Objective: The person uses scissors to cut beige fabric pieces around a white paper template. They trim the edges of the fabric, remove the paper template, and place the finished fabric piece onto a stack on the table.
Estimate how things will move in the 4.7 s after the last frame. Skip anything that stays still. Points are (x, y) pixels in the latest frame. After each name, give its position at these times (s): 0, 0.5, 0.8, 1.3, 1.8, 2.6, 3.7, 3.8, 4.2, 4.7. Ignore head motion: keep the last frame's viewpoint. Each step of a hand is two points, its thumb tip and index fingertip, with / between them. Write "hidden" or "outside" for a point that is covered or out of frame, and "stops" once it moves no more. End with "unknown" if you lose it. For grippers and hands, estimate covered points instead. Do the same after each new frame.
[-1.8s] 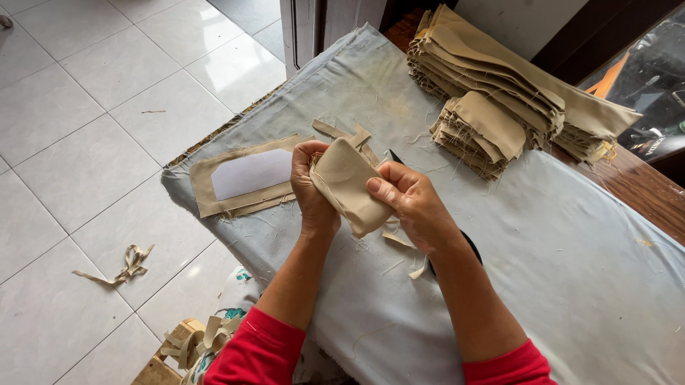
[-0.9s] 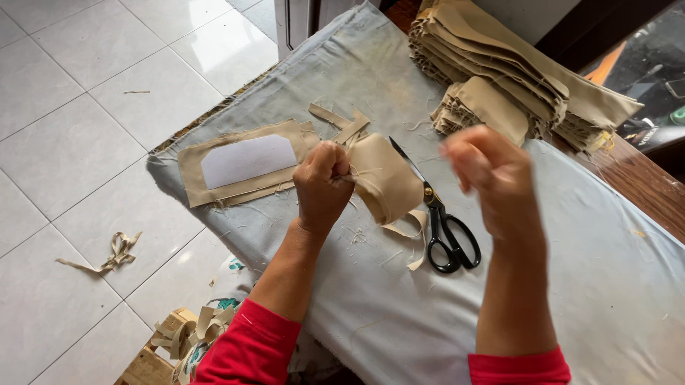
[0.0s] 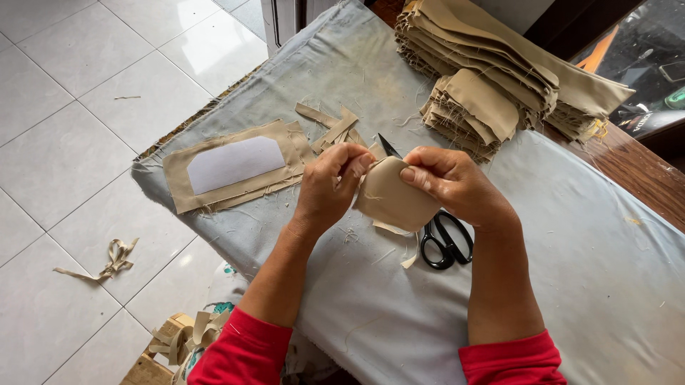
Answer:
trimmed beige fabric piece: (394, 196) (390, 201) (397, 202) (352, 190) (350, 200) (339, 188) (350, 195) (351, 195) (355, 203) (360, 161)
left hand: (366, 158)/(370, 156) (278, 126)/(272, 114) (216, 131)/(210, 126) (361, 187)/(347, 167) (361, 192)/(369, 168) (341, 155)/(337, 154) (361, 177)/(360, 166) (357, 172)/(356, 171) (356, 173)/(350, 189) (352, 160)/(339, 150)
right hand: (404, 174)/(401, 182) (403, 181)/(402, 188) (410, 185)/(407, 190) (363, 169)/(359, 172) (396, 140)/(389, 147) (465, 132)/(532, 85) (394, 157)/(384, 160) (393, 153)/(381, 159) (380, 156)/(370, 134) (384, 152)/(383, 140)

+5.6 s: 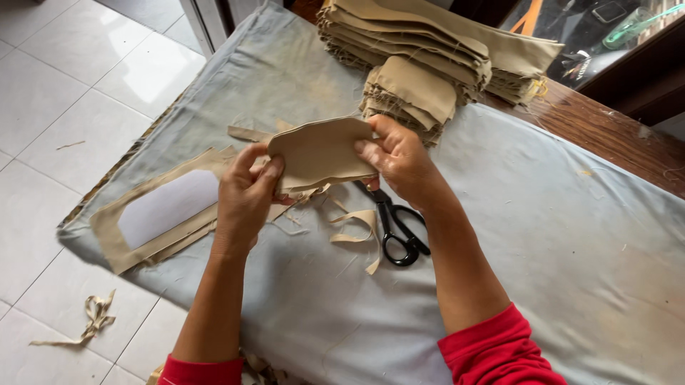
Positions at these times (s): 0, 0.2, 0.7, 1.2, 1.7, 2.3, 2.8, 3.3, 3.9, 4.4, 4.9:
trimmed beige fabric piece: (321, 153) (391, 98) (413, 95) stops
beige fabric piece with white template: (168, 207) (168, 207) (168, 207) (168, 207) (191, 197) (175, 202) (256, 183) (265, 147) (236, 144) (222, 152) (198, 122)
black scissors: (383, 203) (383, 203) (383, 203) (383, 203) (383, 203) (383, 203) (383, 203) (383, 203) (383, 191) (385, 194) (324, 173)
left hand: (279, 160)/(278, 149) (344, 89)/(347, 79) (382, 84)/(386, 75) (350, 98)/(350, 67) (202, 213)/(195, 175) (196, 212)/(171, 174) (148, 169)/(197, 138) (264, 144)/(284, 138) (237, 144)/(263, 138) (266, 151)/(274, 150) (226, 102)/(238, 97)
right hand: (356, 145)/(349, 134) (431, 102)/(431, 93) (437, 119)/(436, 108) (442, 110)/(453, 92) (338, 179)/(337, 176) (319, 187)/(318, 175) (321, 154)/(319, 150) (318, 156)/(322, 154) (402, 228)/(411, 210) (402, 235)/(396, 230) (337, 216)/(329, 222)

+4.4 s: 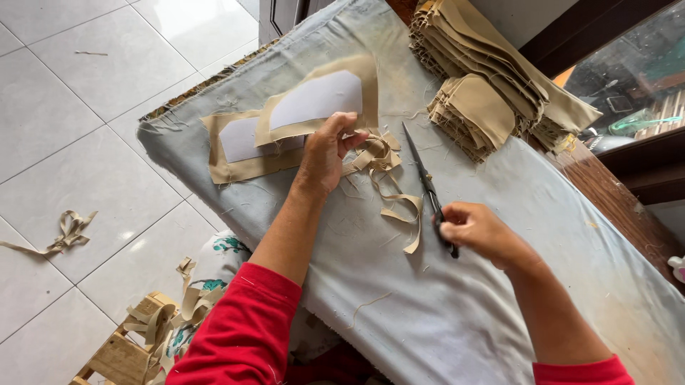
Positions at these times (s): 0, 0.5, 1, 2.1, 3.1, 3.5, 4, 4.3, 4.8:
beige fabric piece with white template: (317, 103) (315, 68) (318, 80) (329, 85) (323, 68) (339, 83) (340, 85) (338, 77) (308, 74)
black scissors: (430, 190) (400, 150) (389, 160) (391, 155) (388, 155) (406, 151) (404, 150) (397, 149) (398, 150)
left hand: (351, 116)/(358, 118) (352, 58)/(348, 59) (352, 76)/(345, 66) (365, 86)/(355, 74) (327, 74)/(334, 67) (362, 91)/(355, 79) (364, 92)/(356, 81) (368, 86)/(358, 67) (338, 107)/(346, 93)
right hand: (440, 229)/(433, 224) (409, 190)/(390, 196) (395, 208)/(384, 207) (388, 196)/(396, 211) (382, 201)/(400, 216) (400, 192)/(396, 202) (394, 191)/(403, 207) (391, 196)/(394, 206) (403, 203)/(396, 205)

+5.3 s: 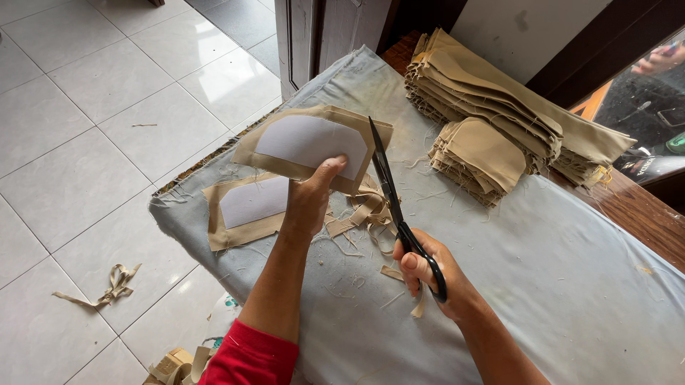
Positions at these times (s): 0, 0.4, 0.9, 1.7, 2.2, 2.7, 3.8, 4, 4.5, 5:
beige fabric piece with white template: (312, 144) (316, 146) (312, 144) (317, 139) (313, 138) (330, 139) (359, 153) (358, 153) (367, 158) (372, 163)
black scissors: (395, 206) (396, 207) (394, 207) (390, 209) (389, 209) (392, 209) (402, 201) (402, 201) (407, 203) (411, 200)
left hand: (342, 160)/(329, 142) (343, 162)/(335, 146) (339, 158)/(330, 141) (333, 151)/(319, 136) (330, 149)/(316, 131) (341, 158)/(305, 100) (362, 175)/(341, 114) (362, 174)/(342, 115) (372, 182)/(350, 119) (376, 185)/(363, 124)
right hand: (404, 259)/(396, 259) (399, 255)/(404, 264) (395, 255)/(412, 267) (396, 261)/(399, 265) (391, 259)/(410, 270) (394, 260)/(401, 266) (400, 251)/(402, 258) (397, 248)/(409, 262) (403, 249)/(402, 254) (401, 244)/(420, 261)

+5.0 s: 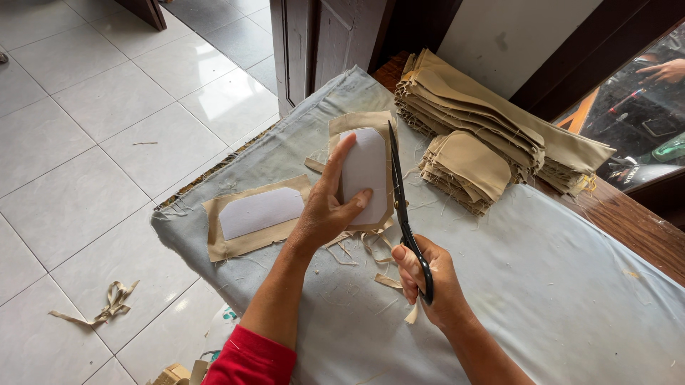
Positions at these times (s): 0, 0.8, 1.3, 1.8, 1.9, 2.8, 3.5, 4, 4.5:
beige fabric piece with white template: (363, 173) (351, 179) (349, 179) (339, 162) (360, 163) (336, 172) (320, 161) stops
left hand: (367, 194)/(354, 138) (345, 191)/(353, 147) (343, 194)/(343, 145) (364, 217)/(374, 160) (389, 230)/(377, 151) (346, 177)/(360, 154) (318, 170)/(330, 155) (321, 171)/(332, 157) (324, 170)/(329, 152)
right hand: (393, 250)/(411, 267) (405, 258)/(404, 260) (403, 252)/(412, 266) (395, 250)/(411, 272) (393, 253)/(406, 271) (398, 256)/(393, 265) (397, 266)/(395, 272) (395, 267)/(392, 269) (388, 261)/(401, 275)

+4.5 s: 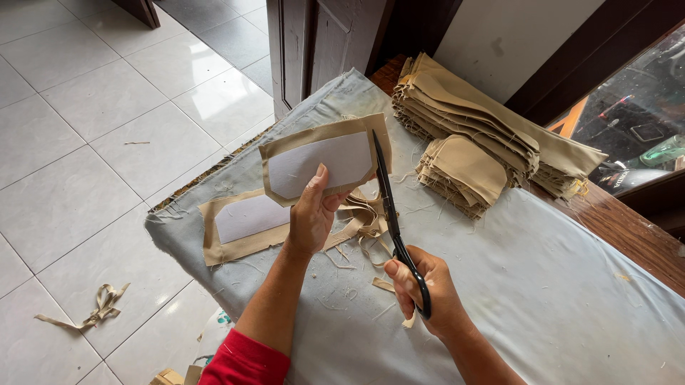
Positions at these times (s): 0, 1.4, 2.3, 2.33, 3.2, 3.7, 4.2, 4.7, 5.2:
beige fabric piece with white template: (321, 164) (290, 152) (296, 156) (296, 156) (299, 154) (301, 154) (308, 150) (370, 224) (406, 154)
black scissors: (392, 219) (387, 238) (388, 239) (388, 239) (381, 241) (381, 240) (394, 230) (412, 131) (435, 143)
left hand: (322, 172)/(326, 154) (313, 160)/(310, 150) (321, 164)/(325, 156) (321, 164)/(326, 157) (320, 156)/(334, 155) (321, 156)/(336, 157) (332, 168)/(329, 164) (351, 221)/(371, 207) (374, 228)/(358, 149)
right hand: (386, 264)/(398, 278) (403, 291)/(407, 296) (398, 287)/(413, 296) (398, 287)/(413, 296) (391, 292)/(405, 296) (390, 288)/(408, 298) (403, 288)/(406, 286) (392, 173)/(402, 169) (389, 175)/(397, 182)

